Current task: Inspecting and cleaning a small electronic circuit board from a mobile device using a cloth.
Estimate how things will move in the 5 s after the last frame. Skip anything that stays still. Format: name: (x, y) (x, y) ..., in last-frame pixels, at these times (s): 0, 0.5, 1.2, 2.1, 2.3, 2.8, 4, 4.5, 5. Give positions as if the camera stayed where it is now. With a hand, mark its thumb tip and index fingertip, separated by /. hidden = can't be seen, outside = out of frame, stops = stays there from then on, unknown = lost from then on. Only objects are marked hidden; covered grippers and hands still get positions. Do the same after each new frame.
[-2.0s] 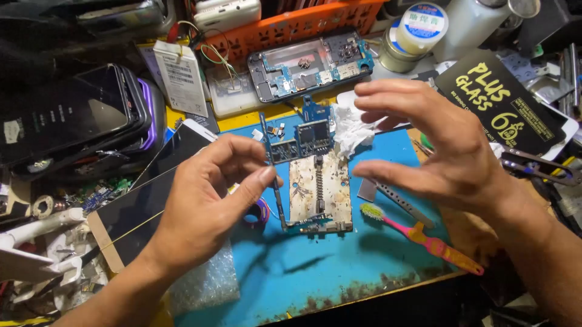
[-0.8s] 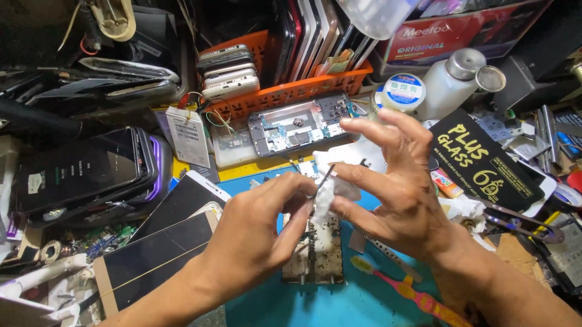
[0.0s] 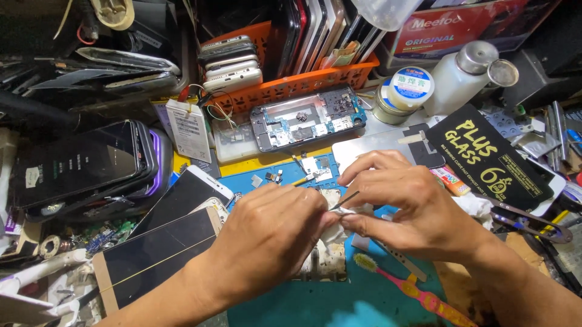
blue phone circuit board: (342, 203) (306, 179) (331, 185) (305, 170) (307, 175) (292, 197) (309, 173) (311, 170) (321, 193)
crumpled white cleaning tissue: (336, 223) (329, 195) (365, 141) (334, 174) (337, 187) (330, 197) (369, 144) (357, 168) (349, 192)
left hand: (334, 214)/(313, 219) (315, 192)/(294, 205) (318, 191)/(323, 165) (307, 179)/(315, 168) (316, 188)/(319, 174) (318, 202)/(306, 209) (288, 164)/(310, 168) (297, 166)/(307, 170) (318, 192)/(323, 192)
right hand: (340, 222)/(355, 222) (329, 226)/(333, 166) (394, 127)/(394, 126) (346, 169)/(363, 149) (340, 190)/(330, 172) (329, 204)/(321, 196) (386, 131)/(388, 126) (380, 141)/(372, 145) (342, 183)/(353, 188)

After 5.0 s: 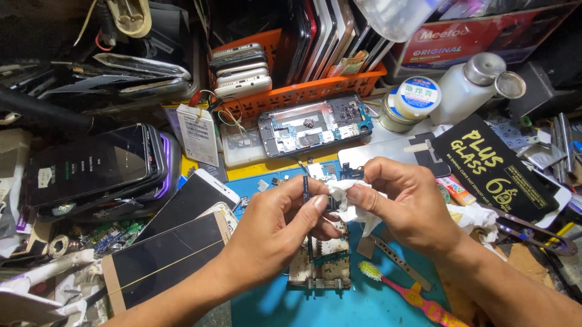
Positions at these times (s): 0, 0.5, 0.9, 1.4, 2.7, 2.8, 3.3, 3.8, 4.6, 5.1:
blue phone circuit board: (327, 202) (325, 204) (315, 179) (323, 184) (312, 196) (312, 194) (313, 180) (313, 178) (330, 183) (322, 189)
crumpled white cleaning tissue: (355, 202) (350, 204) (383, 165) (363, 193) (346, 189) (348, 176) (361, 151) (368, 149) (342, 206) (355, 181)
left hand: (325, 201)/(330, 200) (325, 202)/(324, 213) (306, 178)/(313, 182) (313, 187)/(321, 183) (311, 184)/(321, 197) (313, 184)/(318, 201) (304, 177)/(309, 175) (304, 178)/(309, 177) (326, 199)/(323, 201) (314, 188)/(319, 187)
right hand: (348, 192)/(359, 198) (345, 193)/(360, 205) (392, 146)/(399, 136) (355, 180)/(349, 164) (330, 207)/(320, 189) (331, 208)/(318, 197) (371, 168)/(371, 126) (390, 167)/(378, 124) (339, 202)/(335, 208) (361, 163)/(354, 184)

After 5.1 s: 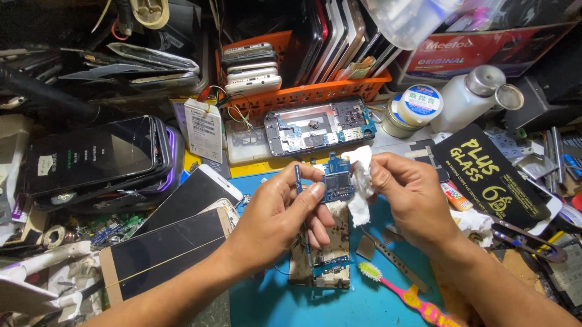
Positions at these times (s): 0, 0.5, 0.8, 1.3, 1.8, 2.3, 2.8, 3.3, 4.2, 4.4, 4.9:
blue phone circuit board: (329, 188) (333, 201) (335, 209) (334, 208) (330, 197) (326, 190) (329, 195) (332, 200) (329, 184) stops
crumpled white cleaning tissue: (360, 182) (350, 181) (360, 213) (357, 202) (359, 201) (361, 185) (358, 190) (365, 189) (355, 215) (362, 213) (357, 180)
left hand: (322, 187)/(326, 186) (328, 196)/(335, 199) (334, 204)/(336, 212) (331, 199)/(331, 210) (323, 189)/(329, 193) (318, 182)/(321, 188) (325, 195)/(329, 199) (327, 197)/(330, 202) (318, 183)/(322, 187) (325, 190)/(325, 203) (324, 190)/(333, 180)
right hand: (367, 165)/(359, 185) (356, 191)/(355, 183) (348, 196)/(353, 198) (353, 189)/(351, 196) (360, 173)/(350, 161) (367, 164)/(361, 157) (351, 183)/(352, 176) (371, 172)/(371, 167) (356, 186)/(352, 190) (360, 183)/(357, 190) (371, 162)/(356, 157)

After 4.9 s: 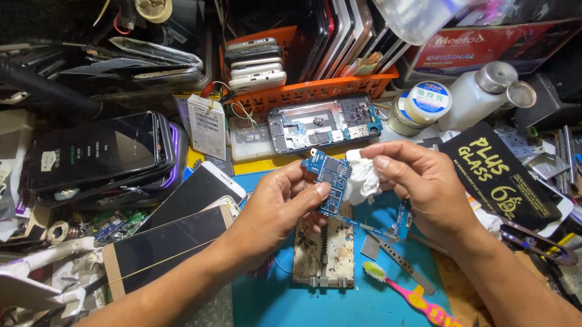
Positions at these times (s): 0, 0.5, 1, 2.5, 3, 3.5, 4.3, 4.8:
blue phone circuit board: (334, 186) (335, 188) (340, 202) (301, 154) (329, 171) (336, 190) (328, 174) (333, 175)
crumpled white cleaning tissue: (363, 178) (373, 156) (358, 197) (389, 159) (351, 179) (360, 197) (369, 165) (370, 164)
left hand: (329, 189)/(338, 179) (330, 190)/(317, 197) (340, 206)/(342, 205) (296, 156)/(283, 154) (324, 183)/(319, 177) (335, 191)/(336, 192) (309, 166)/(328, 165) (314, 173)/(333, 168)
right hand: (377, 161)/(362, 155) (401, 152)/(400, 135) (354, 202)/(352, 200) (405, 151)/(406, 137) (358, 187)/(371, 165) (348, 195)/(362, 206) (377, 163)/(362, 152) (384, 162)/(364, 144)

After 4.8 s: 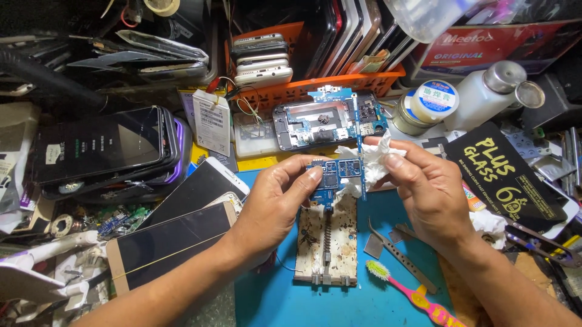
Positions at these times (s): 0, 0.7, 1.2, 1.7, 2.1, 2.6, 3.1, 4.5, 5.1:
blue phone circuit board: (337, 173) (338, 184) (338, 186) (338, 168) (327, 154) (369, 156) (350, 205) (338, 181) (352, 193)
crumpled white cleaning tissue: (375, 162) (354, 188) (354, 195) (380, 168) (361, 191) (375, 202) (389, 218) (365, 202) (363, 218)
left hand: (318, 170)/(337, 166) (337, 194)/(344, 182) (332, 195)/(336, 187) (324, 180)/(321, 161) (317, 171)/(309, 160) (344, 205)/(349, 182) (343, 197)/(347, 198) (317, 171)/(319, 162) (336, 180)/(359, 176)
right hand: (390, 160)/(369, 142) (353, 195)/(345, 172) (355, 190)/(355, 186) (389, 155)/(395, 137) (363, 190)/(362, 180) (389, 177)/(391, 168) (371, 193)/(368, 190) (372, 179)/(366, 155) (363, 190)/(357, 174)

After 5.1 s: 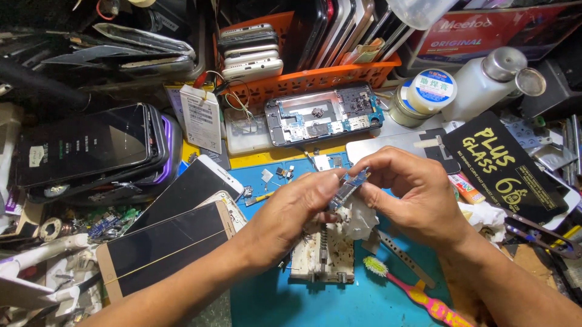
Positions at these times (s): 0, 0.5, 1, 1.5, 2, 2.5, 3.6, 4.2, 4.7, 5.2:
blue phone circuit board: (347, 191) (329, 180) (328, 183) (338, 184) (335, 181) (328, 163) (345, 189) (347, 196) (345, 196) (344, 193)
crumpled white cleaning tissue: (359, 216) (379, 182) (354, 184) (368, 200) (360, 195) (374, 158) (392, 160) stops
left hand: (330, 179)/(355, 173) (310, 162)/(348, 162) (306, 159)/(345, 167) (329, 186)/(354, 161) (330, 189)/(345, 165) (324, 181)/(327, 144) (345, 208)/(348, 167) (343, 215)/(348, 181) (343, 212)/(345, 176) (347, 212)/(347, 171)
right hand: (359, 187)/(353, 171) (381, 155)/(380, 142) (362, 180)/(361, 168) (347, 189)/(350, 177) (355, 187)/(356, 176) (378, 161)/(375, 157) (353, 209)/(370, 200) (357, 208)/(369, 216) (354, 209)/(367, 218) (356, 202)/(383, 218)

